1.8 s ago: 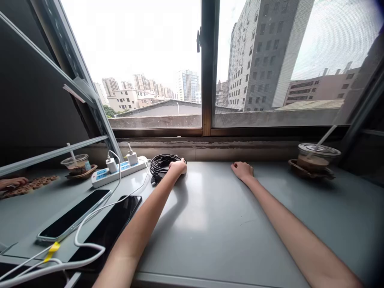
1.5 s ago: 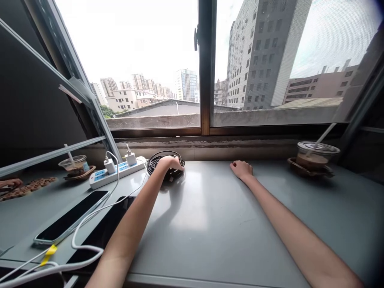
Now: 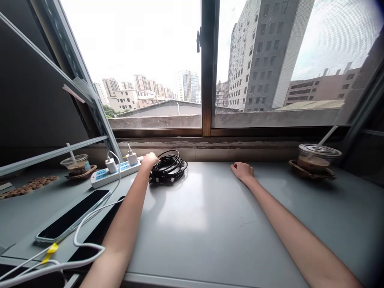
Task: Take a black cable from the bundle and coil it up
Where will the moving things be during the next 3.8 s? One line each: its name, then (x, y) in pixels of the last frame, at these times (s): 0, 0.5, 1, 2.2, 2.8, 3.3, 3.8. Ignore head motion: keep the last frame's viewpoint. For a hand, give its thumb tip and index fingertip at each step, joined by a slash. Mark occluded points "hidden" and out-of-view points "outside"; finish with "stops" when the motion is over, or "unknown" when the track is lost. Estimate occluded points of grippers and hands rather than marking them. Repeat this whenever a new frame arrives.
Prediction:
black HDMI cable: (168, 158) (175, 151) (188, 139) (209, 149) (221, 168) (230, 179) (222, 190)
right hand: (231, 166)/(236, 171) (231, 166)/(235, 171) (230, 166)/(235, 171) (231, 163)/(235, 167) (225, 118)/(222, 147) (227, 166)/(236, 168) (234, 170)/(235, 169)

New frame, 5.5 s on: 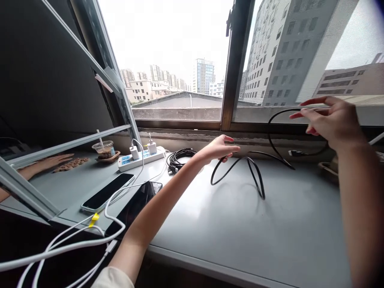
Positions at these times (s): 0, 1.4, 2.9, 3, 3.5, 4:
black HDMI cable: (259, 164) (294, 131) (298, 116) (295, 111) (261, 137) (263, 134)
left hand: (241, 148)/(234, 143) (226, 85)/(237, 80) (250, 111)/(242, 105) (243, 102)/(239, 98) (254, 99)/(250, 101) (256, 95)/(247, 97)
right hand: (299, 112)/(297, 107) (340, 104)/(318, 96) (316, 91)/(329, 74) (306, 97)/(317, 80) (252, 117)/(253, 105) (252, 131)/(244, 102)

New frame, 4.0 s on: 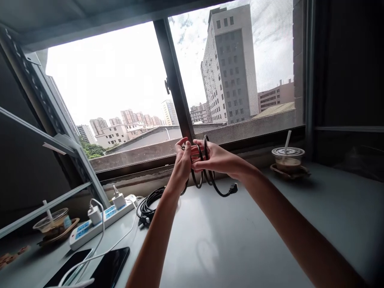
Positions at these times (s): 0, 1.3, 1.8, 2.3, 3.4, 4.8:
black HDMI cable: (205, 166) (205, 165) (220, 153) (215, 164) (217, 156) (194, 171)
left hand: (188, 140)/(188, 138) (192, 138)/(194, 136) (207, 159)/(195, 129) (199, 150)/(198, 152) (205, 149)/(199, 150) (182, 148)/(178, 161)
right hand: (190, 170)/(184, 145) (201, 166)/(190, 147) (211, 150)/(201, 139) (212, 144)/(201, 145) (215, 137)/(210, 137) (201, 158)/(190, 143)

